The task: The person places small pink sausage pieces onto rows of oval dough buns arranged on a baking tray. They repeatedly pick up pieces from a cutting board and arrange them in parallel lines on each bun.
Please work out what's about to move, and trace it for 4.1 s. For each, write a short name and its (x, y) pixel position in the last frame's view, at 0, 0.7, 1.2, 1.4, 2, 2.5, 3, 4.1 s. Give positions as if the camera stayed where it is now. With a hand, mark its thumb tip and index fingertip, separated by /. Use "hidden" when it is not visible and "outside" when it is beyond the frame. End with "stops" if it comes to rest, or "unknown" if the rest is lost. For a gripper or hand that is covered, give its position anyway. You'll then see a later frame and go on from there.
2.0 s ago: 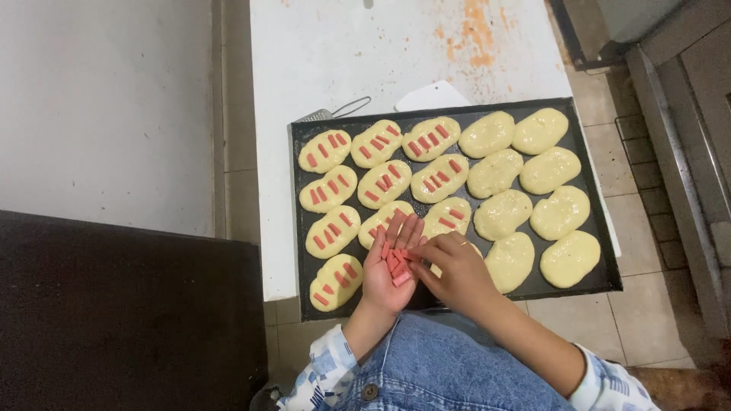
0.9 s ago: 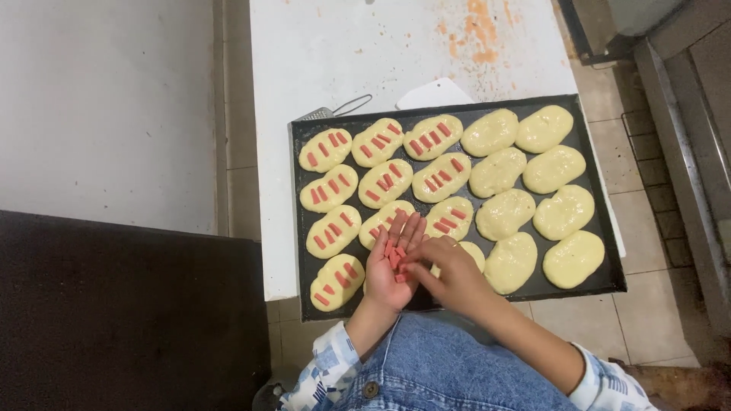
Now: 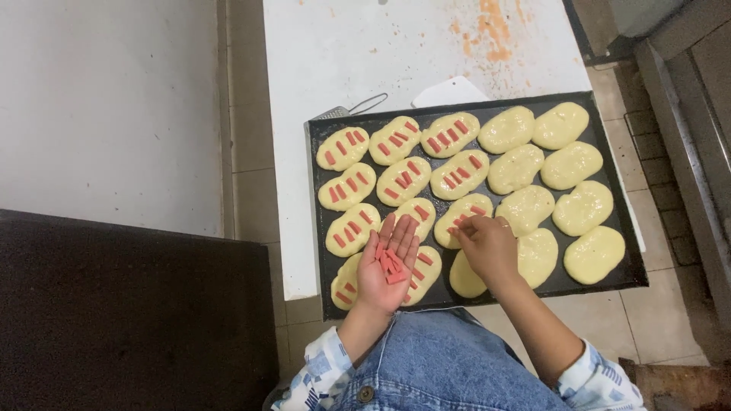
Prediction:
handful of pink sausage pieces: (392, 266) (443, 287) (432, 299) (424, 293) (437, 281) (444, 281) (430, 274) (428, 273)
pink sausage strip: hidden hidden hidden hidden hidden (463, 272) (471, 257) (477, 265)
left hand: (373, 231)/(393, 215) (430, 260)/(446, 247) (408, 274)/(421, 254) (402, 268)/(416, 248) (415, 250)/(433, 233) (429, 251)/(448, 237) (414, 246)/(432, 232) (408, 244)/(426, 231)
right hand: (454, 233)/(458, 229) (461, 321)/(464, 318) (501, 257)/(493, 249) (494, 256)/(488, 248) (476, 280)/(466, 266) (467, 276)/(461, 268) (478, 266)/(476, 259) (470, 285)/(473, 279)

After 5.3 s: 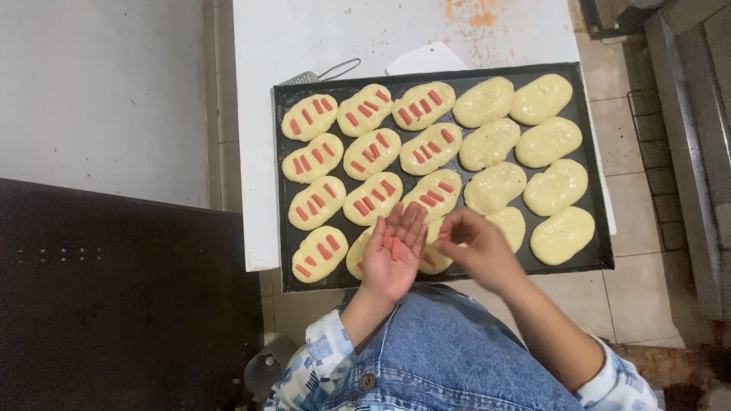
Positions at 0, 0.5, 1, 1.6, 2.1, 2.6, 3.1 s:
handful of pink sausage pieces: (395, 247) (382, 241) (430, 243) (482, 285) hidden hidden hidden
pink sausage strip: (441, 240) (430, 252) (434, 253) (441, 255) stops
pink sausage strip: hidden hidden hidden hidden (520, 240) (503, 219) (515, 224)
pink sausage strip: hidden hidden hidden hidden hidden (462, 256) (480, 245)
left hand: (380, 217)/(401, 202) (368, 214)/(387, 200) (424, 223)/(450, 208) (474, 248)/(501, 246) (444, 255)/(467, 253) (449, 262)/(466, 254) (462, 249)/(481, 240)
right hand: (436, 245)/(441, 232) (435, 247)/(436, 240) (442, 261)/(434, 255) (490, 303)/(488, 296) (527, 254)/(518, 244) (511, 228)/(506, 225) (515, 253)/(502, 237)

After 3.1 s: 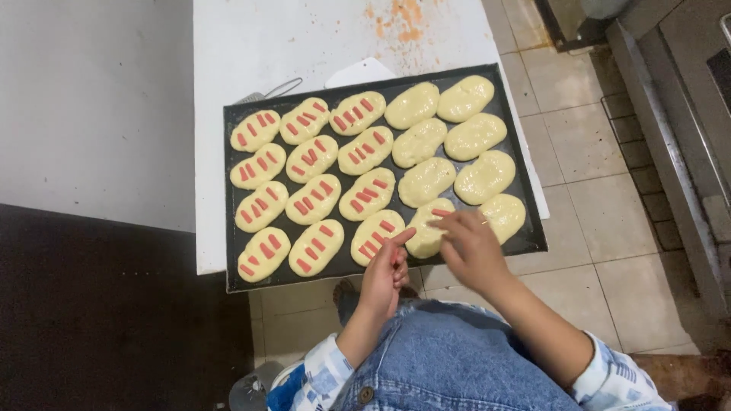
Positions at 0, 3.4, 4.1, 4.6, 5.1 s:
right hand: (443, 241)/(430, 226) (180, 11)/(180, 6) outside outside outside

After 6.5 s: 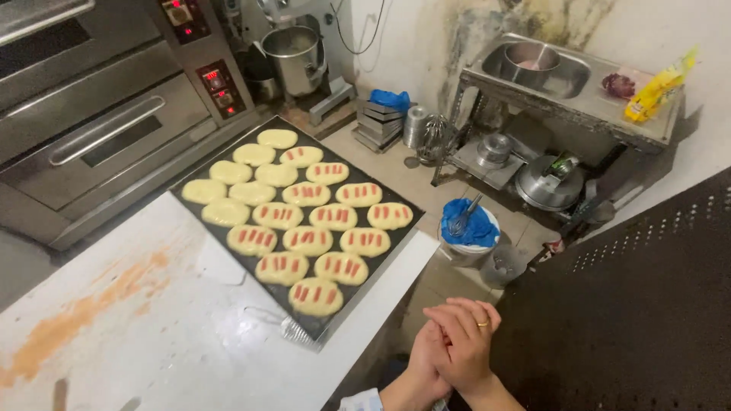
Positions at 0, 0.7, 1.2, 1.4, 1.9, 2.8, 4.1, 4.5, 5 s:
larger handful of pink sausage pieces: hidden (461, 191) (484, 133) (480, 115) (372, 67) (350, 105) (338, 120) (343, 121) (334, 117)
pink sausage strip: hidden hidden hidden hidden (386, 73) (304, 141) hidden hidden hidden
left hand: (445, 320)/(439, 309) (449, 206)/(463, 200) (463, 158)/(472, 148) (459, 142)/(466, 135) (357, 108)/(363, 100) (357, 159)/(345, 157) (341, 170)/(325, 172) (343, 171)/(327, 173) (332, 166)/(315, 167)
right hand: (449, 325)/(440, 319) (461, 207)/(451, 201) (485, 155)/(479, 157) (479, 126)/(469, 124) (391, 70)/(386, 70) (304, 138)/(303, 142) (317, 150)/(313, 153) (314, 157)/(311, 159) (322, 143)/(323, 146)

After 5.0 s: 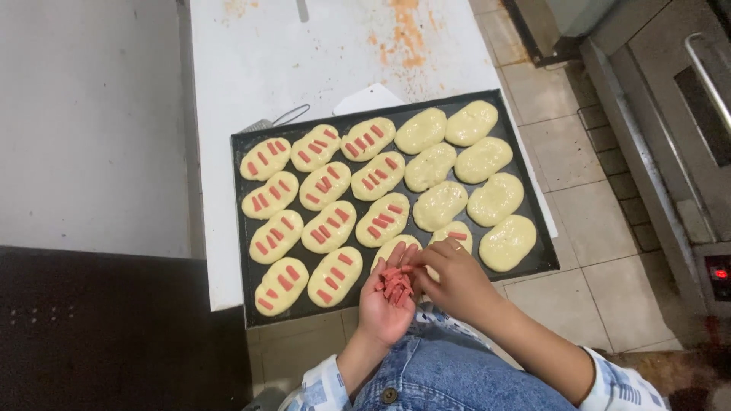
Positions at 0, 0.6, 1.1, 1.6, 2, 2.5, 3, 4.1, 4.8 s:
larger handful of pink sausage pieces: (395, 284) (362, 272) (356, 271) (359, 270) (379, 265) (402, 261) (400, 268) (398, 266) (390, 265)
pink sausage strip: (408, 269) (457, 193) stops
pink sausage strip: hidden hidden hidden hidden hidden (430, 236) (448, 201) stops
left hand: (381, 260)/(404, 244) (348, 249)/(372, 233) (343, 248)/(366, 234) (347, 249)/(369, 233) (368, 240)/(389, 225) (387, 236)/(406, 223) (384, 246)/(401, 229) (381, 242)/(399, 224) (374, 243)/(392, 225)
right hand: (418, 269)/(411, 265) (456, 194)/(457, 195) (461, 198)/(457, 195) (463, 208)/(454, 197) (401, 257)/(392, 247) (429, 232)/(423, 228) (447, 198)/(448, 199) (413, 252)/(408, 247) (446, 205)/(449, 212)

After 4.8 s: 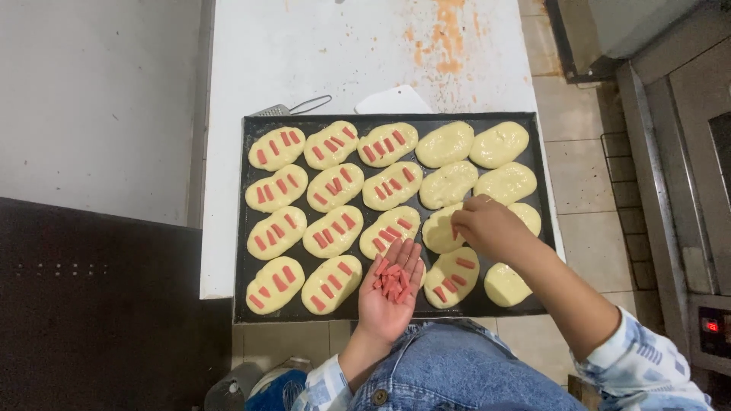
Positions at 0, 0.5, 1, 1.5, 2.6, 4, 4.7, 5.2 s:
larger handful of pink sausage pieces: (393, 283) (386, 257) (392, 254) (393, 287) (391, 290) (414, 277) (381, 280) (380, 272)
pink sausage strip: hidden hidden hidden (432, 248) (444, 236) stops
left hand: (380, 257)/(401, 240) (357, 226)/(362, 236) (363, 215)/(374, 210) (379, 260)/(400, 244) (377, 262)/(398, 247) (412, 252)/(427, 233) (363, 259)/(382, 241) (363, 250)/(383, 231)
right hand: (460, 226)/(461, 234) (439, 225)/(439, 215) (400, 277)/(393, 260) (436, 254)/(436, 247) (468, 241)/(458, 222) (440, 283)/(433, 284) (477, 176)/(475, 172) (464, 185)/(462, 172)

